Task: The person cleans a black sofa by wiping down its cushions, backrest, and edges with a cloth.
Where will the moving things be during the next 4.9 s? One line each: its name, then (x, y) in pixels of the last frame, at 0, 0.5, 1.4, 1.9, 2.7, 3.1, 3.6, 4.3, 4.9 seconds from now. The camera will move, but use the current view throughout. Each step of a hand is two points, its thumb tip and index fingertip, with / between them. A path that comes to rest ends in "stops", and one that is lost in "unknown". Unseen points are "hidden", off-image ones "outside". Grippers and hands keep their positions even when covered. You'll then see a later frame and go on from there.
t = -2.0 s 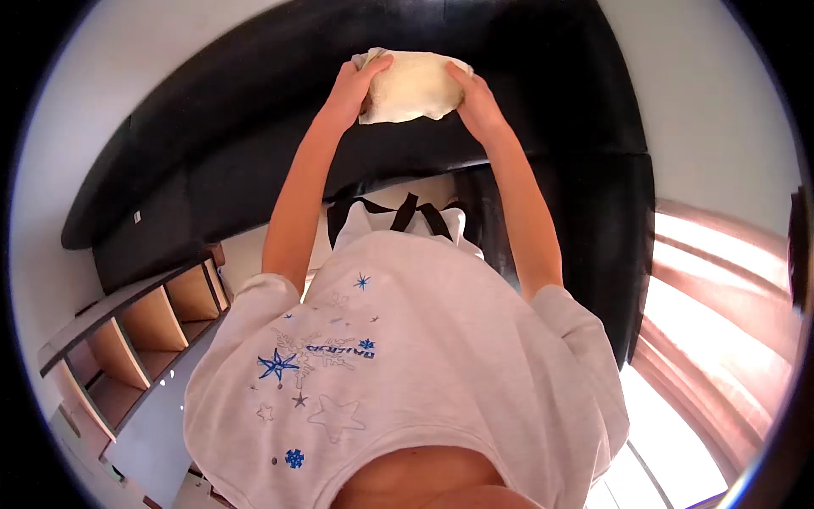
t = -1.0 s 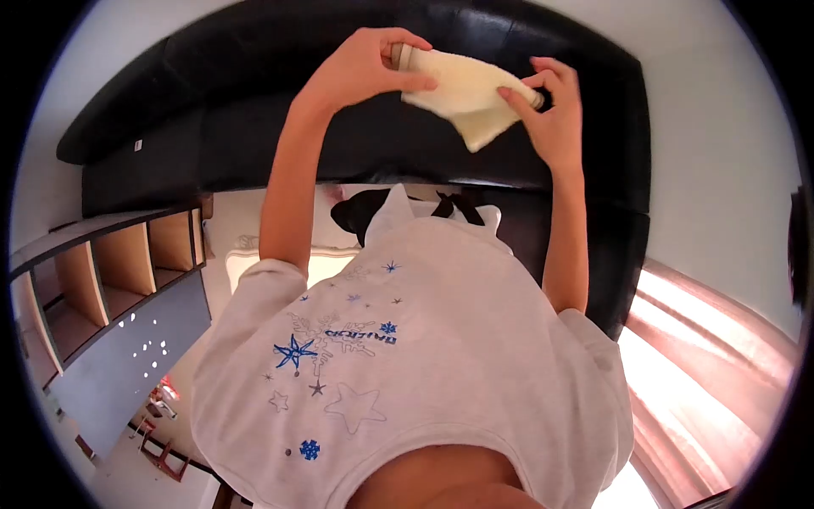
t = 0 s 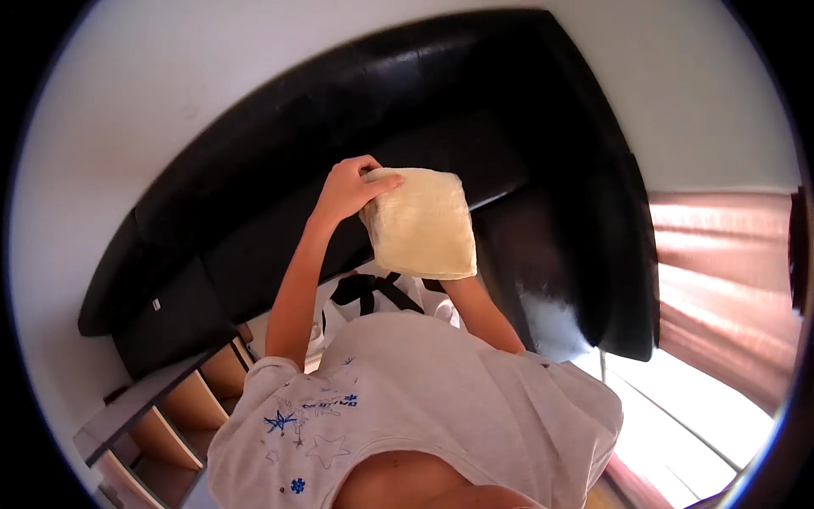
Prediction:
pale yellow cloth: (422, 223) (521, 104) (383, 40) (193, 154) (367, 60) (191, 158) (143, 219) (290, 122) (187, 212)
left hand: (398, 181)/(381, 179) (346, 292)/(350, 295) (343, 304)/(322, 324) (320, 311)/(308, 329) (341, 302)/(328, 325) (307, 312)/(301, 329) (301, 313)/(299, 328) (351, 295)/(341, 314) (304, 300)/(301, 315)
right hand: (427, 216)/(422, 194) (542, 89)/(520, 82) (367, 39)/(373, 29) (183, 168)/(182, 153) (360, 63)/(358, 47) (185, 168)/(183, 155) (145, 231)/(133, 228) (303, 129)/(289, 139) (198, 215)/(191, 228)

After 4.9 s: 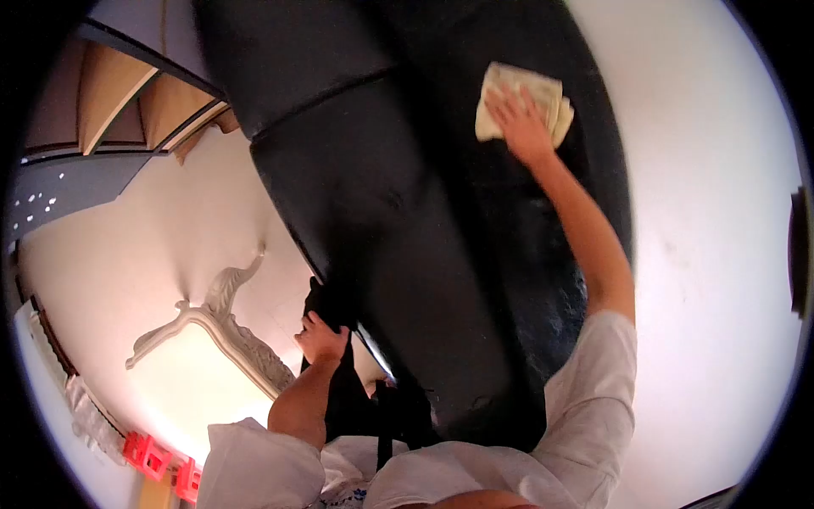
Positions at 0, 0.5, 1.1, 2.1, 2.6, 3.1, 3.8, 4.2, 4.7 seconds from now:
pale yellow cloth: (523, 106) (491, 31) (517, 207) (508, 262) (496, 234) (530, 247) (572, 402) (537, 288) (541, 390)
left hand: (341, 329)/(311, 319) (351, 307)/(321, 295) (351, 303)/(321, 291) (362, 332)/(334, 320) (363, 318)/(339, 306) (364, 325)/(345, 305) (362, 357)/(352, 342) (369, 346)/(361, 328) (375, 353)/(371, 338)
right hand: (509, 126)/(488, 101) (480, 62)/(467, 34) (512, 222)/(493, 207) (506, 279)/(499, 269) (489, 255)/(486, 244) (517, 264)/(517, 249) (566, 396)/(575, 406) (525, 281)/(543, 279) (530, 391)/(541, 388)

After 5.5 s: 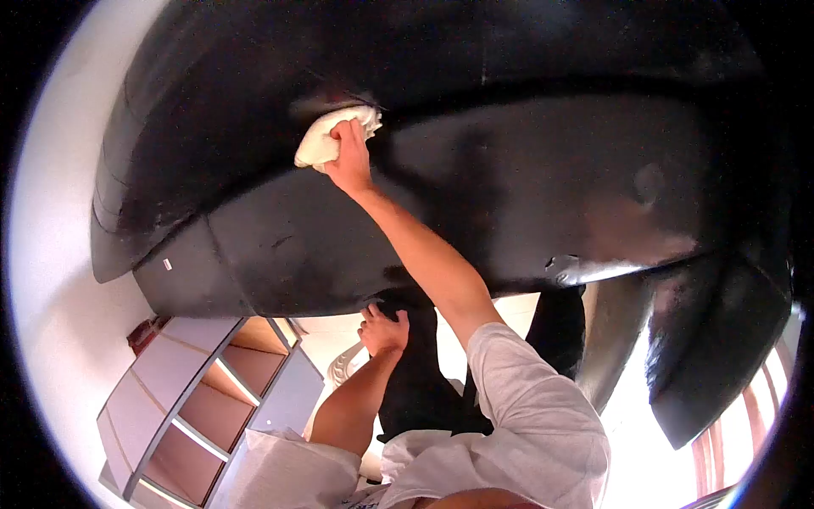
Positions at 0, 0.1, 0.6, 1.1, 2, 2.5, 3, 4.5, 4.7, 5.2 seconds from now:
pale yellow cloth: (333, 135) (374, 123) (505, 32) (653, 97) hidden (638, 92) hidden (259, 269) (237, 361) (294, 405)
left hand: (397, 313)/(374, 310) (399, 313)/(375, 310) (397, 306)/(369, 300) (460, 241)/(455, 228) (484, 201)/(478, 187) (487, 208)/(484, 193) unknown
right hand: (329, 153)/(334, 135) (373, 129)/(390, 115) (470, 37)/(527, 20) (665, 102)/(678, 94) unknown

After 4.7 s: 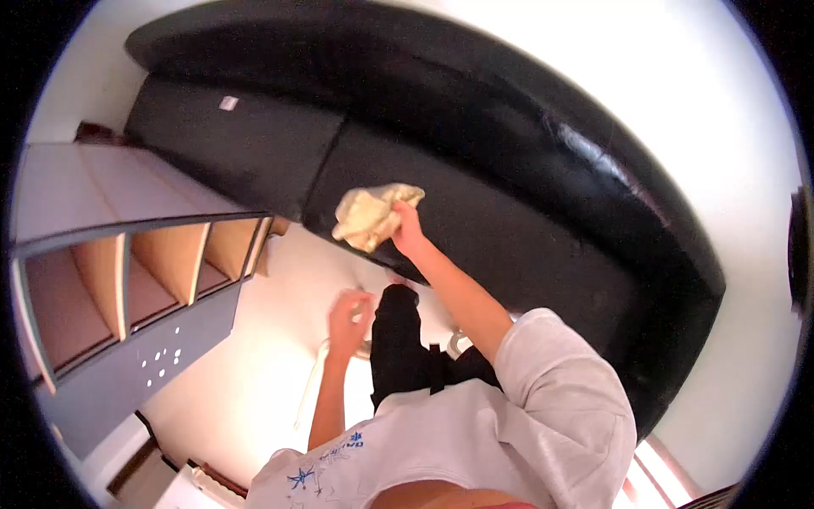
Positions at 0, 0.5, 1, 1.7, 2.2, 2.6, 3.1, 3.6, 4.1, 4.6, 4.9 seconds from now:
pale yellow cloth: (374, 214) (494, 277) (551, 304) (452, 267) (453, 238) (379, 210) (397, 192) (416, 222) (406, 194) (355, 71) outside
right hand: (393, 205)/(385, 198) (508, 266)/(499, 253) (557, 297)/(552, 292) (458, 265)/(457, 259) (449, 240)/(459, 238) (378, 194)/(386, 189) (385, 153)/(389, 150) (427, 214)/(423, 214) (415, 170)/(417, 171) (352, 73)/(379, 56) (283, 9)/outside

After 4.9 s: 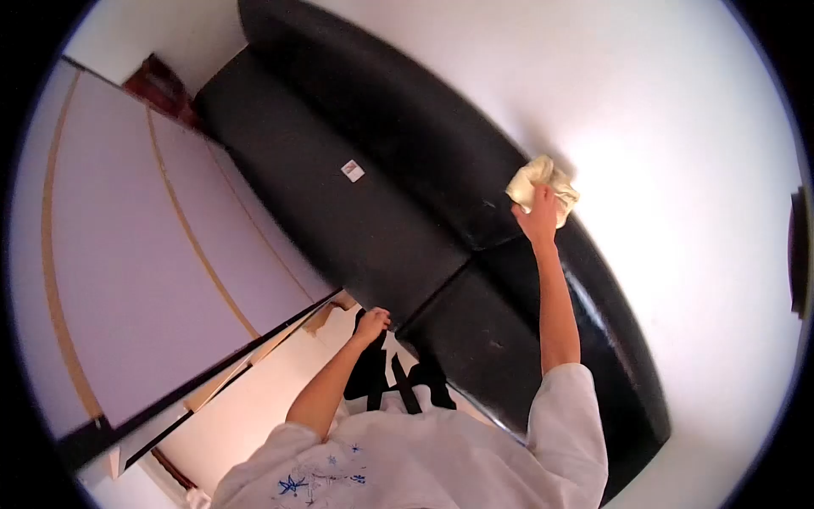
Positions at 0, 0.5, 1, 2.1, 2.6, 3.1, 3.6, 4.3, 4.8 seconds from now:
pale yellow cloth: (542, 188) (508, 170) hidden (472, 309) (248, 433) (183, 458) (144, 442) (147, 370) (117, 341)
small white card pack: (352, 171) (352, 171) (355, 167) (288, 450) (268, 460) (255, 467) (179, 439) (113, 399) (131, 398)
left hand: (383, 311)/(387, 315) (351, 202)/(346, 205) (354, 175)/(347, 167) (282, 452)/(285, 447) (311, 480)/(318, 474) (253, 469)/(255, 465) (241, 496)/(243, 495) (113, 399)/(111, 395) (131, 391)/(131, 391)
right hand: (518, 205)/(534, 184) (487, 163)/(504, 150) unknown

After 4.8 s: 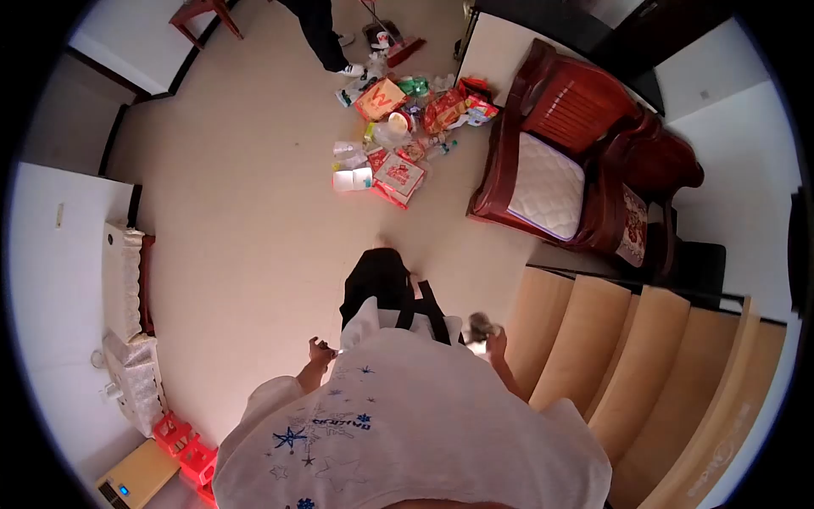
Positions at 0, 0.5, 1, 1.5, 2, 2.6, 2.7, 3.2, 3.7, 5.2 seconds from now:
pale yellow cloth: (477, 331) (499, 220) (526, 174) (543, 141) (552, 107) (543, 116) (532, 122) (483, 166) (406, 238) (298, 466)
small white card pack: (329, 352) (356, 164) (414, 94) (453, 75) (465, 70) (431, 75) hidden hidden hidden hidden
left hand: (334, 339)/(329, 333) (359, 163)/(360, 162) (420, 91)/(421, 93) (456, 69)/(454, 79) (465, 68)/(467, 77) (440, 72)/(443, 79) (424, 91)/(427, 99) (295, 246)/(303, 252) (293, 270)/(300, 277) (335, 426)/(330, 425)
right hand: (490, 330)/(492, 322) (510, 226)/(510, 217) (509, 186)/(509, 186) (537, 140)/(531, 138) (551, 102)/(547, 109) (550, 114)/(545, 115) (539, 122)/(536, 120) (493, 160)/(492, 157) (416, 239)/(419, 226) (302, 469)/(303, 467)

